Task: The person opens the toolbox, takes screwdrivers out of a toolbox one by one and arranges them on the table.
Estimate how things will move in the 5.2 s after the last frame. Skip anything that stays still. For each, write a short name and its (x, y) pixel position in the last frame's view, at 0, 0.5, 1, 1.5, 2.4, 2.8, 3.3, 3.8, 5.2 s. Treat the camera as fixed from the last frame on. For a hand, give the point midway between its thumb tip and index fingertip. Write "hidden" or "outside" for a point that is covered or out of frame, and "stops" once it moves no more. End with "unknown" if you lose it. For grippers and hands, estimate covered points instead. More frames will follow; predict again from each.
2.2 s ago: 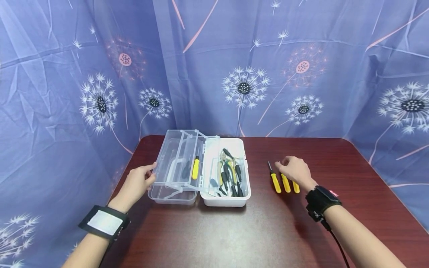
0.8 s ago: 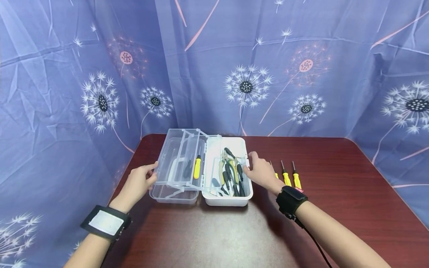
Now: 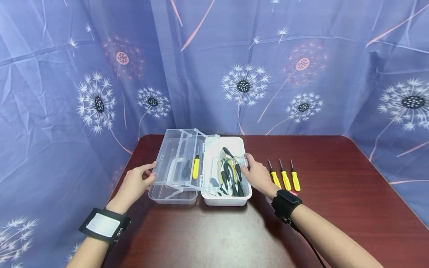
black-handled screwdriver: hidden hidden (216, 158) (216, 158) (216, 158) (216, 158) (216, 158) (216, 158) (196, 159)
left hand: (156, 169) (158, 169) (166, 161) (171, 156) (164, 165) (159, 168) stops
right hand: (246, 161) (246, 161) (248, 161) (250, 161) (246, 160) (247, 161) (247, 161) (246, 160) (209, 153)

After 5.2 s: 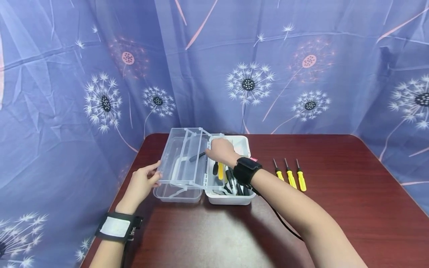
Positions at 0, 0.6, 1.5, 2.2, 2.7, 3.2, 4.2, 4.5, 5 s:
black-handled screwdriver: (197, 157) (191, 157) (206, 161) (203, 160) (205, 158) (209, 153) (233, 152) (244, 153) (255, 155)
right hand: (213, 152) (207, 154) (207, 155) (209, 156) (209, 154) (213, 150) (235, 146) (245, 147) (256, 148)

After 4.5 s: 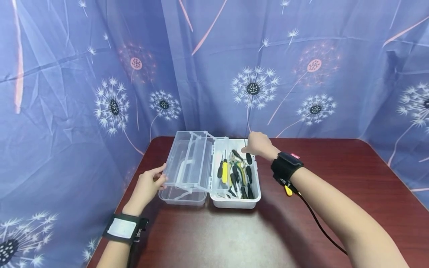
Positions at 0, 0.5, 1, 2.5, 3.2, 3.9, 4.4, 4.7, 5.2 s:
black-handled screwdriver: (248, 156) (260, 158) (270, 159) (306, 171) (314, 176) (318, 182) (317, 184) stops
right hand: (249, 150) (261, 151) (273, 154) (306, 164) (314, 173) (317, 181) (316, 182) (317, 182) (318, 173)

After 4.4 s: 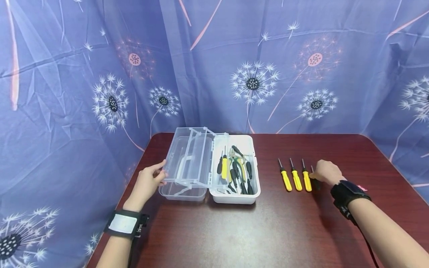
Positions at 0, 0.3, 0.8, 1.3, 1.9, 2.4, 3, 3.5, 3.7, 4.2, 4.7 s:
right hand: (316, 178) (317, 178) (318, 169) (314, 167) (297, 166) (276, 159) (261, 154) (251, 153) (245, 153) (233, 155) (225, 156)

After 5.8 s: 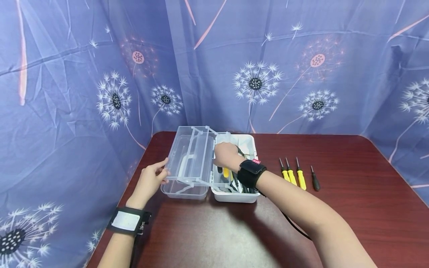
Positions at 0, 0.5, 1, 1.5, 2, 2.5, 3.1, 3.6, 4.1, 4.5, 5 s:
black-handled screwdriver: (220, 168) (220, 168) (220, 168) (217, 165) (220, 162) (230, 160) (244, 160) (259, 160) (270, 161) (277, 160) (289, 161)
right hand: (220, 161) (220, 161) (220, 161) (219, 157) (221, 155) (231, 154) (243, 155) (259, 155) (271, 157) (278, 158) (291, 159)

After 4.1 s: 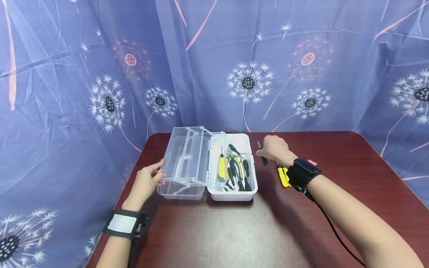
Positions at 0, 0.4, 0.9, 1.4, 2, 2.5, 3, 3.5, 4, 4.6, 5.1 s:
black-handled screwdriver: (263, 159) (271, 158) (283, 159) (298, 160) (314, 163) (320, 165) (322, 174) (321, 177) stops
right hand: (265, 155) (272, 156) (285, 156) (301, 158) (315, 161) (320, 164) (322, 173) (322, 176) (321, 176) (322, 174) (315, 168)

